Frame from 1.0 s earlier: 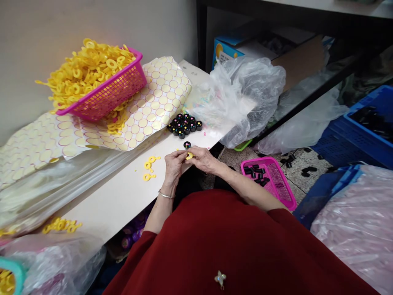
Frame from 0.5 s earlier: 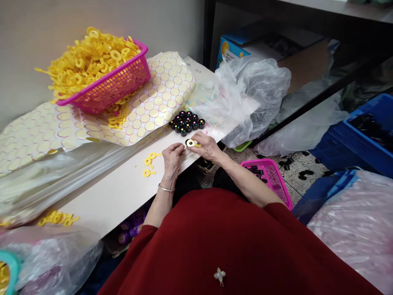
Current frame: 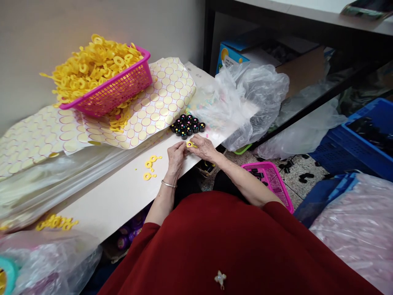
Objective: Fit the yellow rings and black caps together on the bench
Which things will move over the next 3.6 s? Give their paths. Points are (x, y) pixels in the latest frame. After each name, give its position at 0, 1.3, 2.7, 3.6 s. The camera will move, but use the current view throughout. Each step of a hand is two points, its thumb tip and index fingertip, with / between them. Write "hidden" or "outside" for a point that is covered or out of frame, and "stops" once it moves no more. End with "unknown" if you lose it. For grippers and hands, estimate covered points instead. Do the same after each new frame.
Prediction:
yellow plastic ring with stem: (190, 145) (190, 147) (203, 159) (209, 170)
black cap: (189, 147) (190, 149) (202, 161) (208, 168)
left hand: (186, 143)/(188, 143) (189, 142)/(190, 142) (209, 165)/(206, 156) (199, 171)/(198, 165)
right hand: (188, 147)/(189, 146) (187, 141)/(188, 143) (208, 168)/(199, 153) (205, 172)/(204, 165)

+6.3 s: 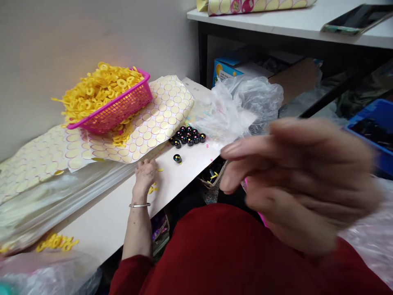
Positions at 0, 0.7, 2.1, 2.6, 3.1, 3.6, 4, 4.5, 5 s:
yellow plastic ring with stem: hidden hidden (177, 166) (177, 161) (174, 158) (176, 158) (176, 158) (176, 158) (187, 156)
black cap: (177, 158) (177, 158) (177, 158) (177, 158) (176, 161) (178, 161) (177, 161) (179, 161) (187, 159)
left hand: (158, 165)/(157, 166) (158, 171)/(155, 171) (175, 164)/(174, 164) (169, 159)/(170, 161) (169, 154)/(170, 159) (174, 154)/(172, 160) (174, 155)/(173, 162) (174, 155)/(173, 162) (186, 151)/(185, 156)
right hand: (233, 203)/(252, 132) (180, 180)/(177, 176) (178, 166)/(175, 169) (177, 164)/(176, 161) (176, 161)/(176, 159) (174, 161)/(176, 160) (173, 160)/(171, 158) (173, 161)/(173, 162) (185, 152)/(182, 154)

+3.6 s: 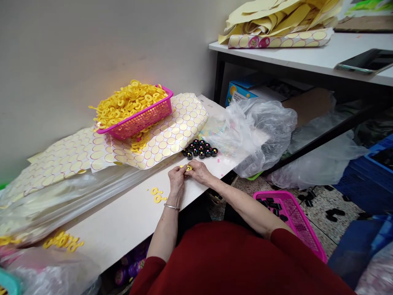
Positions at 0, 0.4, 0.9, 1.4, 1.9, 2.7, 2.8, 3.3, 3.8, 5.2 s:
yellow plastic ring with stem: (189, 169) (189, 169) (190, 170) (197, 167) (195, 166) (195, 167) (196, 168) (197, 167) (205, 173) (237, 204)
black cap: (189, 171) (188, 171) (189, 172) (198, 171) (196, 169) (195, 169) (196, 170) (197, 170) (209, 180) (245, 215)
left hand: (187, 165)/(184, 170) (187, 166)/(184, 172) (186, 165)/(185, 172) (199, 163)/(197, 167) stops
right hand: (186, 171)/(188, 171) (185, 170)/(183, 168) (185, 172)/(185, 172) (197, 164)/(194, 165) (197, 163)/(194, 165) (195, 159)/(194, 164) (196, 160)/(195, 165) (196, 161)/(197, 166) (210, 176)/(210, 175) (251, 224)/(250, 211)

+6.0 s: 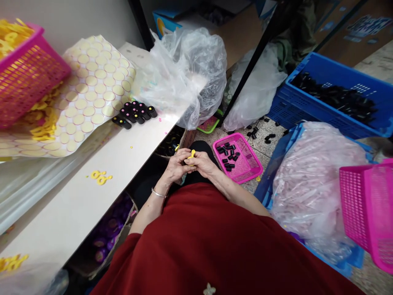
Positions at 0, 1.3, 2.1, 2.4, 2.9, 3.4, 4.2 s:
yellow plastic ring with stem: (192, 156) (185, 166) (171, 155) hidden hidden hidden hidden
black cap: (190, 161) (184, 168) (170, 153) hidden hidden hidden hidden
yellow plastic ring with stem: (102, 180) (102, 180) (102, 180) (101, 178) (135, 147) (125, 147) (125, 147)
yellow plastic ring with stem: (96, 175) (96, 175) (96, 175) (96, 175) (132, 141) (120, 139) (120, 139)
black cap: (152, 111) (152, 111) (152, 111) (152, 111) (150, 112) (139, 144) (136, 155)
left hand: (196, 168)/(194, 157) (189, 170)/(190, 164) (148, 165)/(141, 157) (108, 174)/(101, 178) (139, 144)/(134, 144) (130, 159)/(125, 152) (141, 158)/(136, 152)
right hand: (184, 161)/(185, 158) (180, 168)/(176, 161) (165, 159)/(167, 149) (166, 156)/(167, 149) (149, 117)/(147, 110) (137, 147)/(136, 145) (142, 153)/(133, 152)

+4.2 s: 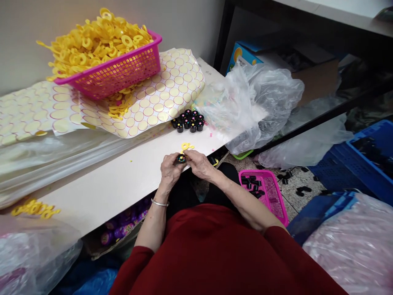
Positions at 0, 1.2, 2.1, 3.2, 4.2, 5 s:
yellow plastic ring with stem: (185, 151) (180, 154) (181, 158) (180, 155) (182, 152) (183, 151)
black cap: (181, 158) (180, 159) (181, 161) (181, 159) (181, 156) (189, 158)
left hand: (184, 163)/(181, 155) (171, 157)/(171, 154) (180, 154)/(181, 153) (180, 153)/(181, 152) (181, 150)/(180, 156) (184, 147)/(180, 156)
right hand: (189, 160)/(181, 155) (185, 155)/(186, 156) (181, 152)/(182, 158) (177, 159)/(175, 151) stops

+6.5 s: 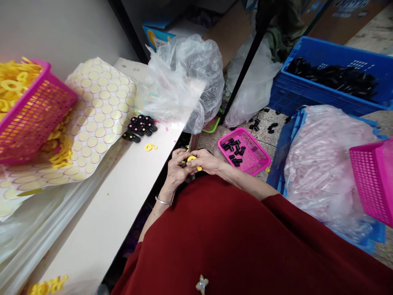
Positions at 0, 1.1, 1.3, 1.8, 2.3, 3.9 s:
right hand: (186, 164)/(188, 160) (184, 164)/(186, 159) (197, 166)/(185, 153) (195, 170)/(187, 154) (194, 171)/(188, 159) (147, 154)/(148, 148)

